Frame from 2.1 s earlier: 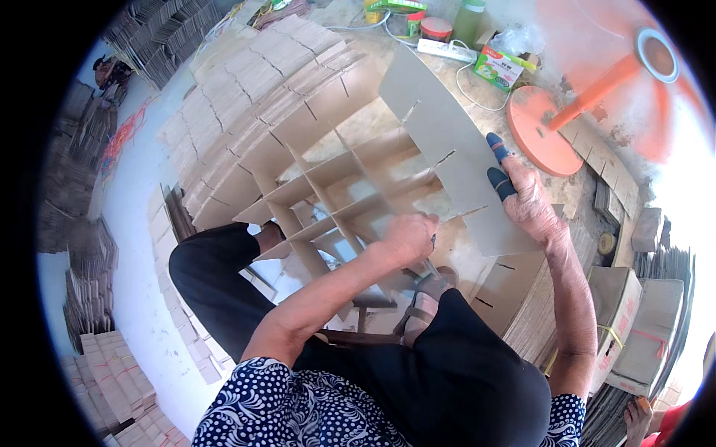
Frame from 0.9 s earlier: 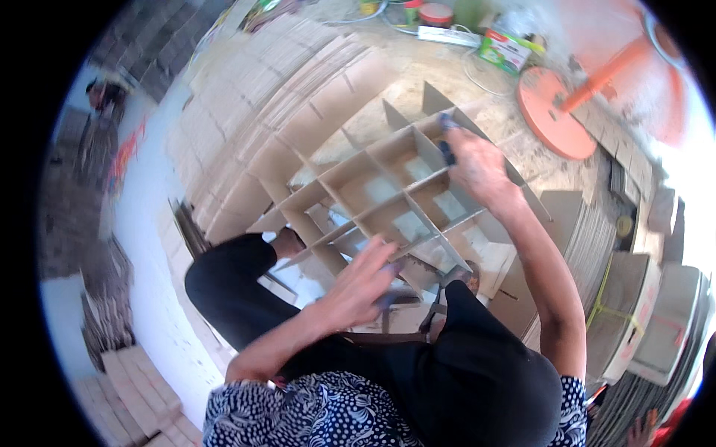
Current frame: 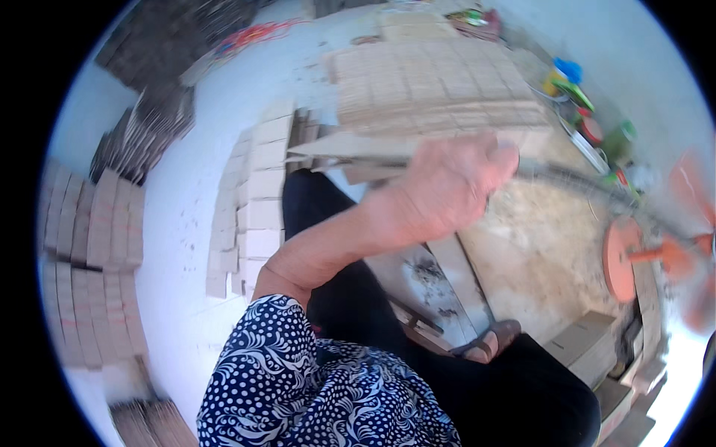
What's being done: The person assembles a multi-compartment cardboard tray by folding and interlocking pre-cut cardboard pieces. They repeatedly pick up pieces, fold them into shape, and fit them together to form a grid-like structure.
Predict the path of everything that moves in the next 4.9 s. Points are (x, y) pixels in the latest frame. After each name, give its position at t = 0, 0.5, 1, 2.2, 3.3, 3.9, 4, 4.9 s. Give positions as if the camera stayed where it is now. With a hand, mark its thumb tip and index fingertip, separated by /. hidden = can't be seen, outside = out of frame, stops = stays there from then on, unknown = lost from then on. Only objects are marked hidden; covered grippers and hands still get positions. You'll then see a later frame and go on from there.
cardboard divider grid: (447, 162) (251, 188) (270, 140) stops
short slotted cardboard strip: hidden (605, 348) (604, 219) (579, 159) (601, 196) (575, 217) (570, 217) (590, 197)
long slotted cardboard strip: hidden hidden (449, 138) (485, 160) (504, 224) (487, 225) stops
left hand: (477, 176)/(493, 168) (231, 195)/(227, 186) (436, 115)/(432, 106) (504, 165)/(509, 164) (544, 235)/(545, 235) (540, 248)/(545, 247) (541, 250)/(546, 251) (502, 131)/(501, 130)
right hand: (567, 361)/(578, 355) (587, 354)/(598, 350) (595, 285)/(619, 266) (571, 224)/(587, 192) (591, 277)/(608, 247) (561, 286)/(578, 252) (554, 289)/(567, 258) (585, 258)/(605, 218)

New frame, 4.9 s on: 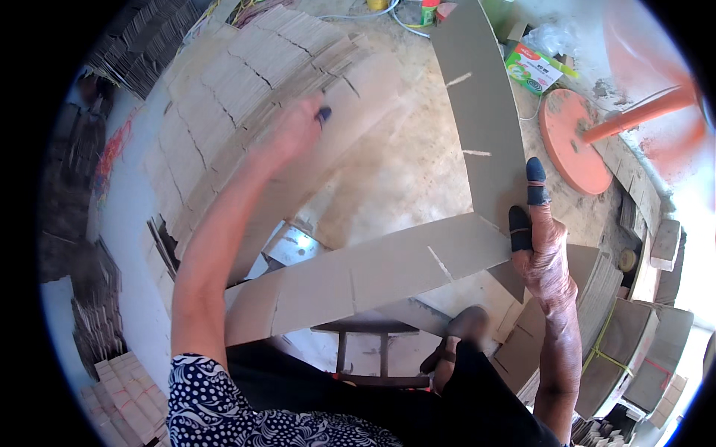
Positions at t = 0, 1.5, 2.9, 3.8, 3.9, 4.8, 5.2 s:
short slotted cardboard strip: (490, 145) (459, 189) (467, 190) (541, 146) (541, 146) (547, 177) (535, 161)
long slotted cardboard strip: (364, 274) (361, 262) (394, 287) (479, 236) (479, 236) (421, 276) (420, 283)
long slotted cardboard strip: (302, 162) (341, 234) (388, 258) (421, 240) stops
long slotted cardboard strip: hidden (284, 168) (354, 178) (398, 135) stops
short slotted cardboard strip: hidden hidden hidden (546, 327) (546, 327) (471, 266) (414, 276)
left hand: (320, 116)/(318, 114) (437, 207)/(438, 195) (409, 151)/(407, 148) (356, 322)/(366, 296) (358, 321)/(368, 297) (369, 310)/(371, 306) (375, 308)/(376, 303)
right hand: (524, 234)/(533, 163) (478, 237)/(477, 192) (494, 245)/(481, 187) (585, 234)/(586, 202) (581, 258)/(586, 227) (504, 319)/(531, 288) (450, 291)/(459, 247)

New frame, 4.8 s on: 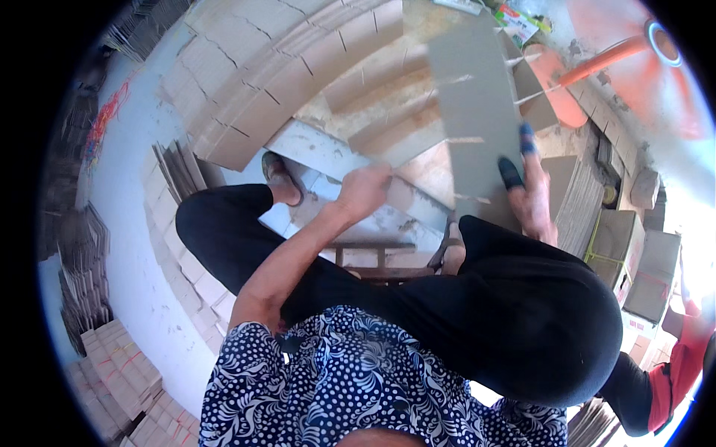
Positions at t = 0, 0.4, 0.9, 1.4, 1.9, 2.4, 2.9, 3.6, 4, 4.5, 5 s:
short slotted cardboard strip: (530, 89) (519, 77) (520, 81) (514, 67) (510, 66) (510, 66) (510, 66) (510, 66) (510, 66) (518, 73) (432, 51)
long slotted cardboard strip: (431, 149) (430, 153) (427, 148) (457, 135) (460, 125) (460, 125) (460, 125) (462, 141) (468, 142) (466, 143) (431, 154)
long slotted cardboard strip: (414, 125) (414, 125) (414, 125) (414, 125) (414, 125) (414, 125) (414, 125) (414, 125) (414, 125) (410, 107) (383, 132)
long slotted cardboard strip: (392, 92) (392, 92) (392, 92) (392, 92) (392, 92) (414, 65) (409, 72) (409, 72) (409, 72) (403, 74) (352, 107)
short slotted cardboard strip: (475, 117) (431, 120) (418, 119) (406, 100) (400, 108) (385, 119) (384, 127) (381, 132) (381, 132) (378, 150) (321, 170)
short slotted cardboard strip: hidden hidden hidden hidden (550, 195) (550, 195) (550, 195) (550, 195) (550, 195) (550, 195) (504, 115)
left hand: (382, 182)/(384, 178) (388, 178)/(389, 174) (385, 180)/(389, 174) (384, 182)/(388, 176) (355, 89)/(346, 75) (323, 119)/(325, 114) (354, 156)/(353, 130) (380, 208)/(386, 199) (380, 219)/(389, 201) (426, 176)/(420, 171) (382, 191)/(382, 186)
right hand: (508, 167)/(525, 134) (461, 129)/(466, 88) (439, 114)/(434, 72) (436, 125)/(437, 79) (431, 144)/(435, 88) (418, 153)/(403, 102) (412, 148)/(392, 110) (393, 148)/(389, 128) (409, 171)/(393, 133) (537, 248)/(558, 238) (538, 184)/(558, 152)

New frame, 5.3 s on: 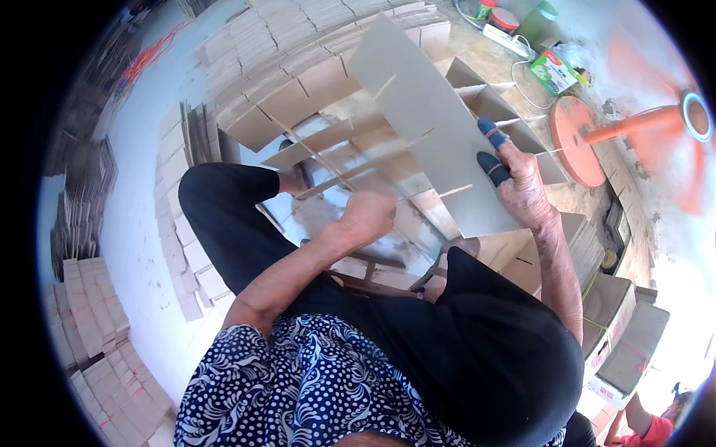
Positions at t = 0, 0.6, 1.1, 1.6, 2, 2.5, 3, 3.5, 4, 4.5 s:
short slotted cardboard strip: (503, 114) (501, 117) (502, 120) (510, 125) (503, 125) (502, 118) (501, 111) (500, 119) (505, 137) (511, 148)
long slotted cardboard strip: (431, 196) (426, 194) (432, 189) (439, 186) (449, 186) (429, 185) (431, 188) (434, 190) (442, 190) (444, 203)
long slotted cardboard strip: (397, 156) (386, 161) (391, 155) (413, 145) (422, 137) (404, 152) (400, 150) (407, 147) (430, 148) (428, 154)
long slotted cardboard strip: (364, 123) (366, 121) (375, 117) (388, 102) (394, 96) (380, 112) (373, 112) (379, 109) (404, 95) (402, 102)
short slotted cardboard strip: (431, 129) (404, 132) (388, 142) (384, 164) (379, 165) (367, 147) (367, 146) (368, 145) (368, 159) (372, 165)
short slotted cardboard strip: hidden hidden (553, 251) (553, 251) (547, 265) (495, 143) (447, 113) (421, 118) (466, 166) (450, 168)
short slotted cardboard strip: hidden hidden hidden hidden hidden hidden hidden (556, 247) (556, 247) (556, 276)
left hand: (385, 215)/(387, 209) (388, 217)/(392, 210) (390, 220)/(392, 214) (366, 211)/(373, 201) (419, 204)/(419, 193) (415, 203)/(419, 197) (417, 205)/(423, 199) (419, 205)/(424, 197) (410, 207)/(414, 198) (401, 207)/(407, 200)
right hand: (488, 163)/(485, 125) (460, 162)/(441, 130) (432, 177)/(414, 146) (471, 210)/(487, 180) (549, 295)/(570, 283) (529, 189)/(536, 150) (498, 150)/(478, 103) (452, 160)/(439, 134) (448, 184)/(448, 158) (547, 306)/(566, 301)

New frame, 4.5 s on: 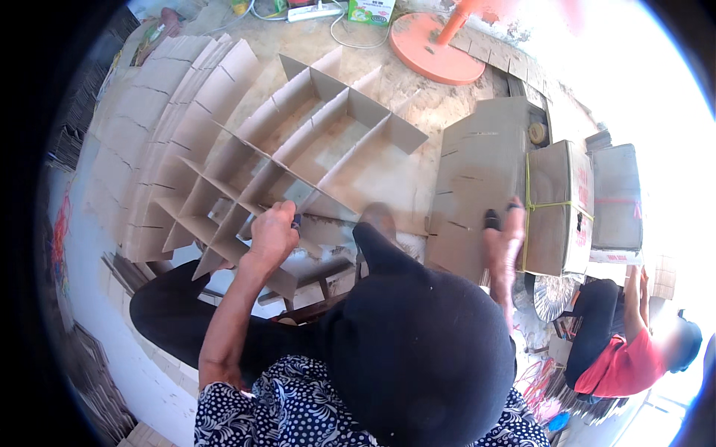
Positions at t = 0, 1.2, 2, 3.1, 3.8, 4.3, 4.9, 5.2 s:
short slotted cardboard strip: (356, 103) (322, 75) (353, 104) hidden hidden hidden hidden hidden
short slotted cardboard strip: (285, 170) (263, 155) (298, 167) hidden hidden hidden hidden hidden
short slotted cardboard strip: (479, 184) (315, 103) (331, 136) hidden hidden hidden hidden hidden
short slotted cardboard strip: hidden (450, 164) (450, 164) (450, 164) (313, 53) (285, 27) (270, 35) (276, 49)
long slotted cardboard strip: hidden hidden hidden (208, 149) (208, 149) (207, 153) (234, 158) (240, 163)
left hand: (287, 226)/(287, 217) (338, 183)/(334, 173) (260, 287)/(262, 254) (136, 354)/(128, 352) (204, 109)/(197, 94) (194, 113)/(194, 107) (236, 123)/(239, 116) (261, 115)/(266, 109)
right hand: (490, 218)/(507, 201) (368, 113)/(334, 93) (282, 156)/(267, 125) (486, 197)/(500, 183) (335, 79)/(357, 53) (315, 62)/(309, 27) (313, 67)/(296, 40) (323, 88)/(303, 55)

